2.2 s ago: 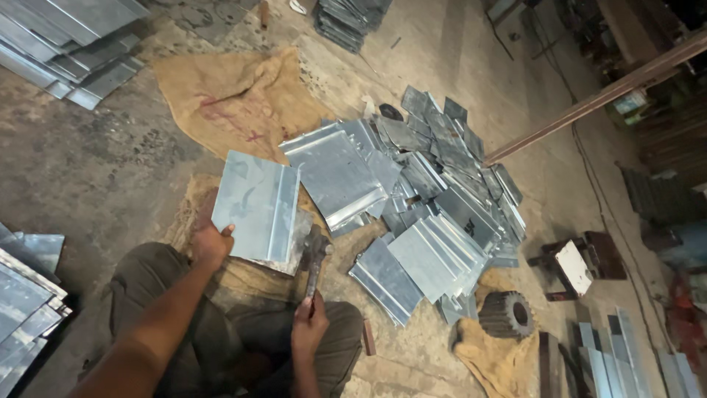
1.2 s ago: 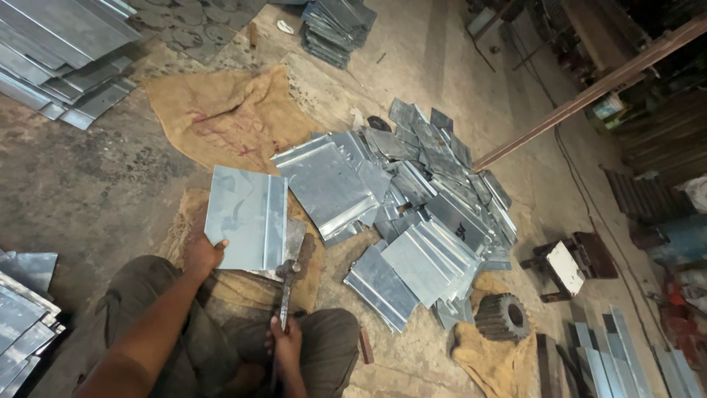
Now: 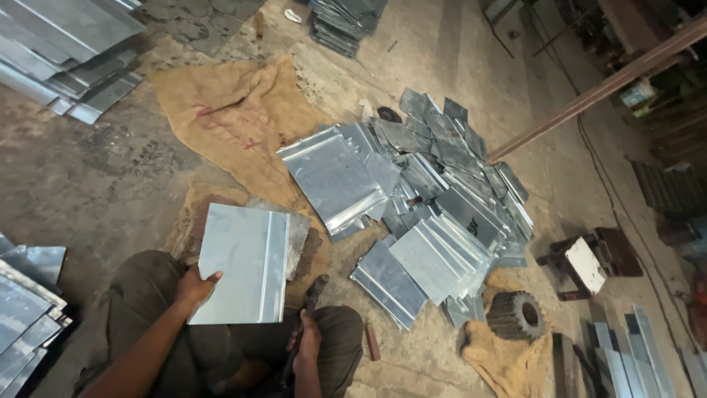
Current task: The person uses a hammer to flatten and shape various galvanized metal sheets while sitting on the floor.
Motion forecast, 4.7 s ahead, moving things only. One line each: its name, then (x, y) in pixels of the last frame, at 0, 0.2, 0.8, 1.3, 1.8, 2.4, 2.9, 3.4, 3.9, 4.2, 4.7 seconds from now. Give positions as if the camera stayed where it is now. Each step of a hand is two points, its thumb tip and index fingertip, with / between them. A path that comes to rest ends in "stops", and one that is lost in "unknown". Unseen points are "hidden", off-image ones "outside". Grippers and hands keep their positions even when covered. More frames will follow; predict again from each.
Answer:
galvanized metal sheet with ridged edge: (242, 265) (241, 272) (237, 277) (238, 283) (236, 281) (232, 272) (238, 266) (242, 263) stops
hammer: (305, 317) (307, 317) (309, 278) (290, 265) (292, 264) (294, 262) (300, 261) (308, 269) (302, 269) (295, 270) (302, 270)
left hand: (231, 265)/(211, 254) (227, 273)/(205, 261) (215, 282)/(198, 273) (214, 284)/(197, 272) (213, 283)/(192, 273) (210, 274)/(190, 265) (213, 267)/(195, 263) stops
right hand: (304, 305)/(302, 323) (309, 304)/(300, 315) (312, 294)/(301, 299) (297, 265)/(288, 269) (296, 273)/(298, 261) (295, 278)/(297, 264) (296, 283)/(304, 266) (301, 287)/(312, 273) (300, 286)/(304, 274) (295, 283)/(300, 273) (301, 289)/(303, 284)

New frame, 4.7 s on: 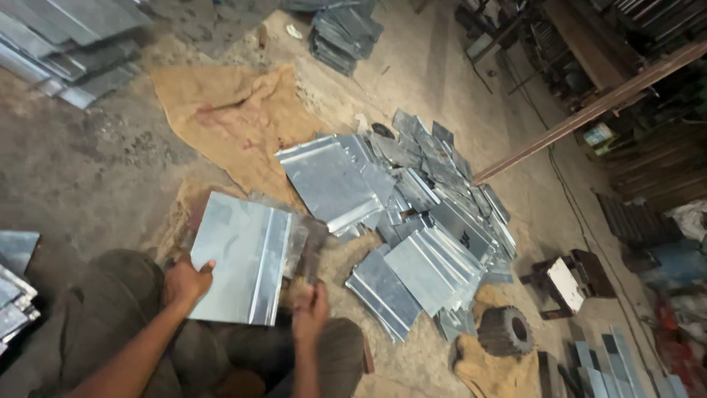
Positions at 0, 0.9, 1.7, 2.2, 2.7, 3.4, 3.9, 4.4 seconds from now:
galvanized metal sheet with ridged edge: (240, 260) (236, 256) (237, 238) (242, 232) (244, 229) (246, 222) (246, 217) (249, 210)
hammer: (309, 268) (335, 280) (298, 273) (333, 274) (327, 269) (297, 278) (296, 282) (333, 278)
left hand: (214, 262)/(191, 259) (210, 257)/(189, 254) (212, 242)/(189, 238) (217, 235)/(195, 232) (220, 229)/(199, 227) (223, 223)/(202, 217) (223, 217)/(202, 220) (224, 211)/(205, 212)
right hand: (309, 286)/(309, 283) (342, 298)/(323, 299) (304, 281)/(303, 286) (320, 291)/(322, 286) (317, 285)/(312, 286) (308, 291)/(308, 287) (303, 295)/(309, 288) (319, 299)/(327, 288)

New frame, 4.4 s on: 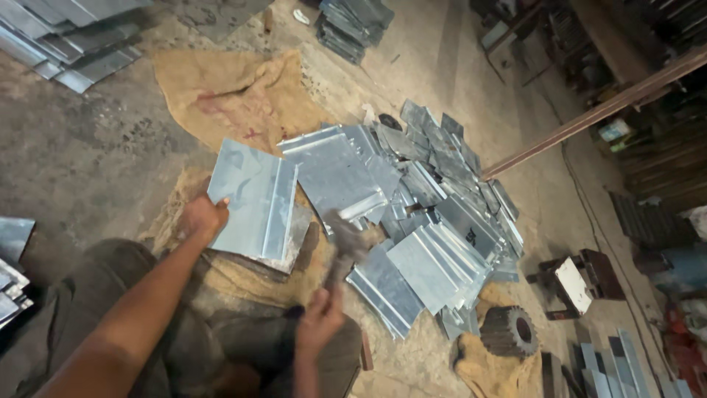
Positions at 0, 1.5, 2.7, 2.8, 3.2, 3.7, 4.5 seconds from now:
galvanized metal sheet with ridged edge: (252, 200) (249, 203) (256, 240) (256, 240) (252, 236) (234, 227) (225, 219)
hammer: (336, 271) (299, 283) (332, 296) (331, 294) (325, 280) (333, 272) (283, 272)
left hand: (227, 201)/(207, 202) (228, 203)/(205, 204) (195, 219)/(197, 204) (186, 218)/(177, 200) (242, 260)/(232, 247) (215, 251)/(197, 244) (209, 242)/(186, 239)
right hand: (321, 292)/(330, 281) (295, 303)/(304, 291) (325, 300)/(326, 294) (324, 301)/(327, 296) (314, 295)/(331, 284) (317, 297)/(338, 280) (287, 290)/(291, 278)

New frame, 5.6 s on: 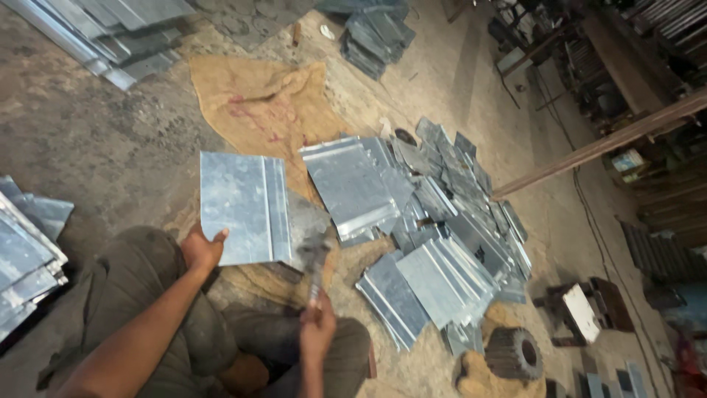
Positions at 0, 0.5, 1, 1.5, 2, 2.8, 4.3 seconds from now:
galvanized metal sheet with ridged edge: (244, 209) (244, 200) (249, 220) (250, 256) (257, 240) (261, 233) (265, 275)
hammer: (315, 281) (305, 273) (308, 288) (315, 261) (306, 264) (330, 265) (364, 282)
left hand: (229, 229)/(210, 219) (228, 224)/(208, 219) (230, 237)/(208, 225) (224, 276)/(205, 268) (232, 258)/(210, 257) (235, 245)/(212, 244) (244, 289)/(223, 281)
right hand: (312, 298)/(320, 285) (306, 300)/(312, 286) (306, 305)/(314, 290) (313, 270)/(330, 254) (310, 278)/(324, 263) (320, 293)/(333, 276) (352, 295)/(340, 297)

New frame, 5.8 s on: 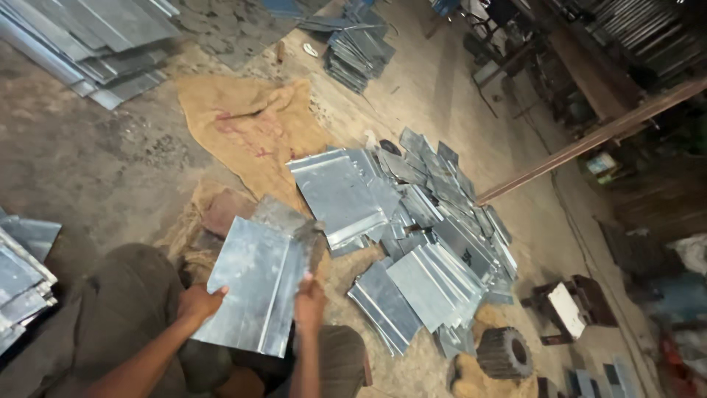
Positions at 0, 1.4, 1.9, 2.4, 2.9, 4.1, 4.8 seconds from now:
galvanized metal sheet with ridged edge: (253, 286) (263, 281) (272, 279) (269, 286) (270, 275) (272, 267) (269, 275)
hammer: (308, 265) (330, 253) (501, 319) (340, 265) (361, 265) (384, 233) (344, 239)
left hand: (235, 282)/(212, 287) (233, 277)/(214, 278) (243, 275)/(223, 275) (244, 279)/(222, 278) (240, 271)/(221, 271) (242, 264)/(225, 263) (242, 271)/(224, 272)
right hand: (306, 271)/(304, 274) (324, 264)/(323, 263) (451, 299)/(442, 278) (339, 279)/(333, 288) (343, 272)/(348, 269) (367, 256)/(357, 262) (334, 258)/(327, 260)

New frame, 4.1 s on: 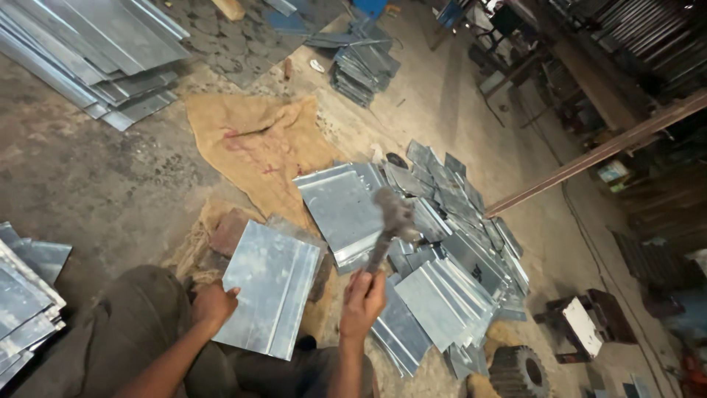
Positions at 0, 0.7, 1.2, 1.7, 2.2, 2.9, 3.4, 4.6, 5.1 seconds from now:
galvanized metal sheet with ridged edge: (268, 290) (266, 297) (263, 296) (286, 245) (284, 230) (283, 228) (281, 231) (284, 225) (279, 229)
hammer: (379, 252) (340, 258) (324, 265) (343, 287) (431, 300) (428, 299) (313, 292) (517, 307) (340, 277)
left hand: (238, 288)/(221, 287) (238, 294)/(219, 296) (233, 292)/(215, 298) (260, 244)/(246, 228) (283, 247)/(281, 225) (281, 244)/(280, 224) (278, 243)/(277, 222) (281, 241)/(278, 221) (276, 238)/(273, 218)
right hand: (362, 277)/(352, 283) (330, 279)/(323, 281) (319, 282)/(317, 278) (336, 313)/(350, 304) (397, 310)/(408, 299) (411, 314)/(402, 307) (328, 290)/(316, 294) (495, 308)/(489, 280) (349, 290)/(332, 293)

